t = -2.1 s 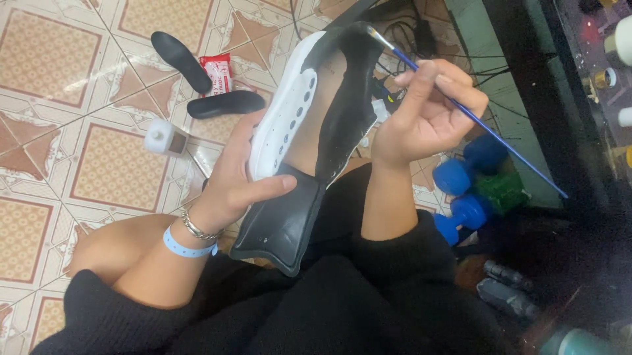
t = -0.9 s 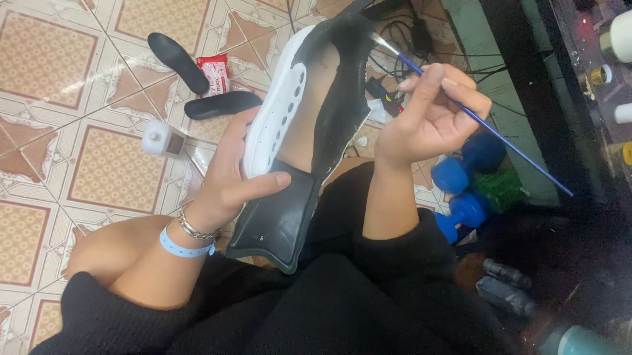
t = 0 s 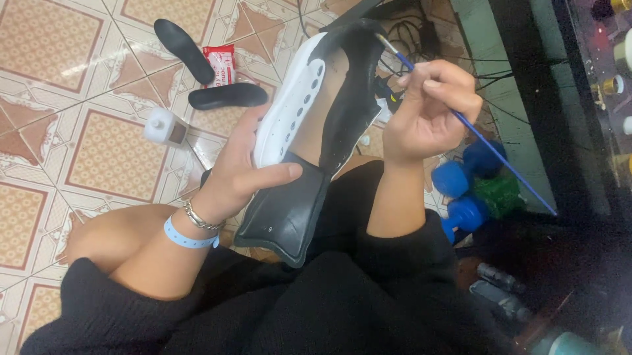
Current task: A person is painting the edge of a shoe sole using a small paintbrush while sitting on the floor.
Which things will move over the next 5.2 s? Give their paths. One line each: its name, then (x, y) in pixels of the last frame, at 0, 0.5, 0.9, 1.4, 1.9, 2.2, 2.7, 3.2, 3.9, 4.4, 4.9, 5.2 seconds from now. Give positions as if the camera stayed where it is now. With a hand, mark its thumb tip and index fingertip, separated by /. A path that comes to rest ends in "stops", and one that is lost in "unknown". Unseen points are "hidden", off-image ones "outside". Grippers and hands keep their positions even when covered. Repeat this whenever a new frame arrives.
white and black sneaker: (314, 126) (314, 127) (315, 126) (316, 128) (318, 130) (312, 128) (310, 123) (297, 129) (313, 141) (319, 142) (319, 131) (313, 129)
blue paintbrush: (465, 122) (461, 122) (466, 117) (460, 116) (459, 123) (457, 122) (467, 127) (545, 136) outside outside (503, 147) (480, 136)
left hand: (299, 168)/(285, 110) (297, 169)/(286, 109) (298, 168)/(287, 108) (301, 169)/(288, 109) (302, 170)/(287, 109) (296, 167)/(293, 115) (298, 165)/(281, 109) (285, 171)/(269, 107) (302, 179)/(288, 109) (308, 179)/(292, 109) (311, 179)/(280, 104) (309, 177)/(275, 105)
right hand: (420, 70)/(429, 91) (415, 74)/(426, 92) (424, 69)/(435, 87) (412, 67)/(426, 81) (410, 71)/(423, 86) (412, 69)/(425, 89) (419, 76)/(428, 93) (523, 95)/(532, 104) outside outside (462, 113)/(478, 121) (430, 112)/(440, 119)

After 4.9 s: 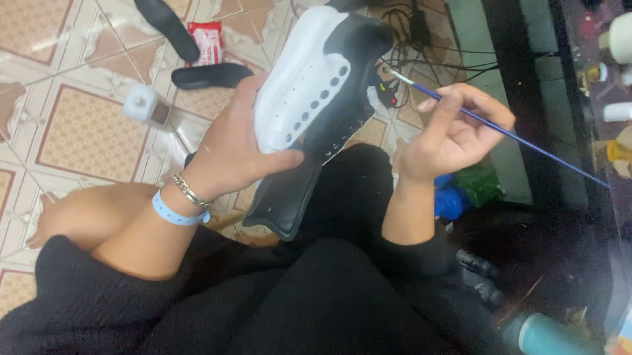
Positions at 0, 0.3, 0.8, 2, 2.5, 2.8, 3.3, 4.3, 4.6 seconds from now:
blue paintbrush: (494, 126) (472, 117) (472, 124) (453, 142) (456, 137) (458, 138) (470, 132) stops
left hand: (302, 157)/(271, 79) (300, 156)/(266, 79) (297, 158)/(266, 79) (292, 158)/(263, 79) (290, 157)/(261, 78) (291, 159)/(263, 77) (290, 159)/(265, 78) (291, 157)/(259, 76) (289, 155)/(259, 74)
right hand: (456, 92)/(470, 101) (424, 91)/(434, 99) (418, 91)/(427, 100) (401, 105)/(410, 117) (410, 100)/(418, 115) (406, 104)/(415, 116) (412, 96)/(424, 107) (410, 100)/(422, 111) (408, 102)/(421, 115)

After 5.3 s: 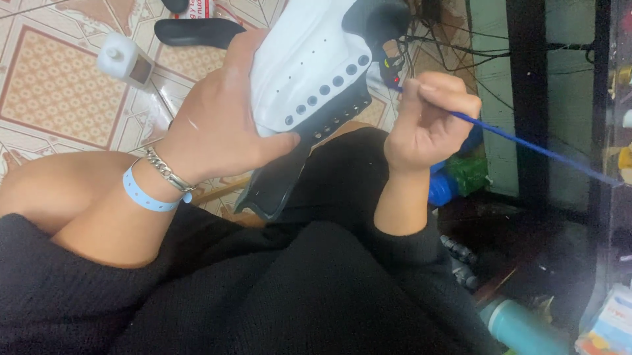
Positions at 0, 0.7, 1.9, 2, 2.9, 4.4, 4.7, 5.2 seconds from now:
white and black sneaker: (316, 87) (316, 88) (315, 88) (313, 88) (312, 87) (314, 121) (310, 119) (334, 120)
blue paintbrush: (499, 130) (490, 115) (496, 97) (487, 91) (482, 90) outside outside outside
left hand: (292, 138)/(269, 41) (292, 136)/(270, 42) (296, 134)/(271, 40) (290, 130)/(269, 37) (296, 130)/(267, 39) (282, 144)/(312, 80) (281, 143)/(305, 76) (308, 146)/(317, 79)
right hand: (413, 83)/(427, 96) (404, 81)/(412, 89) (451, 69)/(465, 82) (432, 68)/(448, 80) (397, 68)/(412, 75) outside outside outside

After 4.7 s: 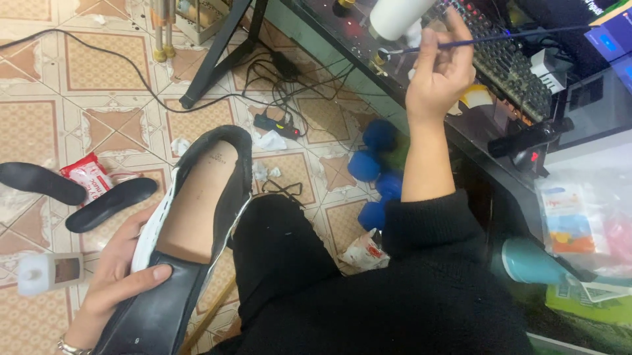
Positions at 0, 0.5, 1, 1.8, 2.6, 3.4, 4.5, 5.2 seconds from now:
white and black sneaker: (188, 232) (195, 225) (176, 226) (179, 221) (185, 221) (179, 220) (170, 228) (179, 234)
blue paintbrush: (486, 39) (435, 99) (297, 179) (276, 186) (270, 189) (278, 179) (318, 166) (467, 65)
left hand: (166, 270)/(167, 203) (180, 261)/(166, 205) (170, 255)/(146, 211) (182, 253)/(140, 211) (185, 255)/(142, 213) (188, 256)/(135, 212) (173, 261)/(131, 204) (167, 263)/(153, 205)
right hand: (431, 35)/(450, 14) (429, 83)/(451, 85) (254, 154)/(268, 169) (228, 164)/(236, 173) (224, 164)/(231, 176) (229, 157)/(235, 170) (278, 145)/(295, 151) (428, 51)/(429, 45)

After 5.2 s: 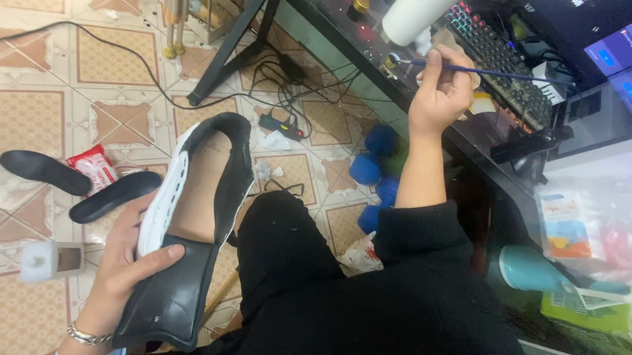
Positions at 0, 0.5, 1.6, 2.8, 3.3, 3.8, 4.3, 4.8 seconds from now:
white and black sneaker: (190, 222) (193, 219) (200, 218) (198, 218) (195, 216) (194, 216) (195, 217) (197, 211)
blue paintbrush: (474, 70) (488, 72) (327, 173) (337, 171) (333, 177) (335, 175) (337, 177) (329, 176)
right hand: (437, 56)/(438, 49) (443, 52)/(445, 52) (291, 142)/(300, 157) (298, 139)/(305, 154) (296, 145)/(302, 159) (299, 145)/(306, 159) (296, 146)/(305, 162) (281, 153)/(293, 164)

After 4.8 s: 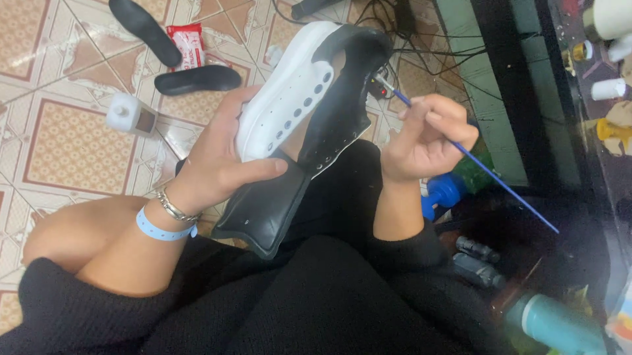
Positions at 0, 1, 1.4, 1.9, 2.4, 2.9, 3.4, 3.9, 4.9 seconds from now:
white and black sneaker: (301, 128) (293, 110) (291, 110) (292, 110) (294, 110) (301, 96) (310, 96) (310, 95) (315, 95)
blue paintbrush: (466, 153) (426, 126) (423, 127) (414, 129) (431, 121) (478, 138) (483, 159) (483, 164) (485, 165)
left hand: (282, 166)/(265, 93) (282, 158)/(249, 84) (283, 156)/(248, 81) (280, 157)/(251, 85) (278, 158)/(250, 85) (282, 157)/(254, 73) stops
right hand: (423, 105)/(431, 122) (378, 89)/(384, 96) (368, 91)/(373, 99) (369, 89)/(368, 94) (368, 95)/(374, 102) (465, 116)/(466, 128) (459, 131)/(467, 143) (453, 134)/(463, 149) (457, 133)/(469, 151)

